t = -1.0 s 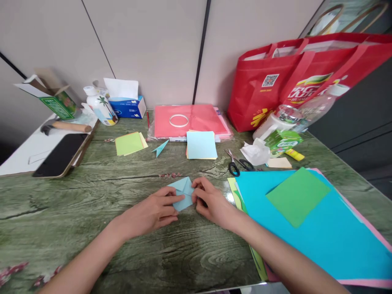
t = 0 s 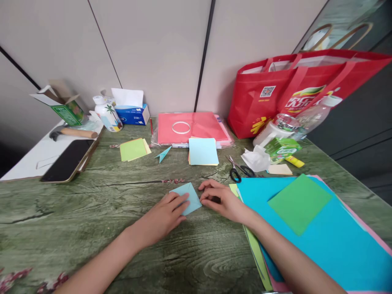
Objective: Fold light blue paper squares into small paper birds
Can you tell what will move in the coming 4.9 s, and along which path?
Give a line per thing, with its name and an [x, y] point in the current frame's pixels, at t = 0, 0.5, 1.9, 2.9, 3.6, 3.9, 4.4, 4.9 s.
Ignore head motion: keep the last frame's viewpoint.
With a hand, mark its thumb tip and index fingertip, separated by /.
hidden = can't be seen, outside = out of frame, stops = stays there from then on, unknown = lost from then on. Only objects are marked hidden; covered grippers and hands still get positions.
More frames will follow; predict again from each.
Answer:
folded light blue paper square: [187, 198] [186, 199] [189, 205] stops
left hand: [184, 218]/[191, 206] [184, 217]/[192, 204] [181, 221]/[194, 211] [182, 219]/[190, 214] [184, 221]/[188, 208] [184, 219]/[188, 206] [184, 218]/[189, 205] [185, 218]/[187, 207]
right hand: [203, 203]/[203, 205] [203, 207]/[202, 210] [199, 197]/[194, 194] [201, 204]/[188, 199] [198, 205]/[189, 200] [199, 205]/[187, 200] [196, 209]/[184, 202] [196, 210]/[185, 202]

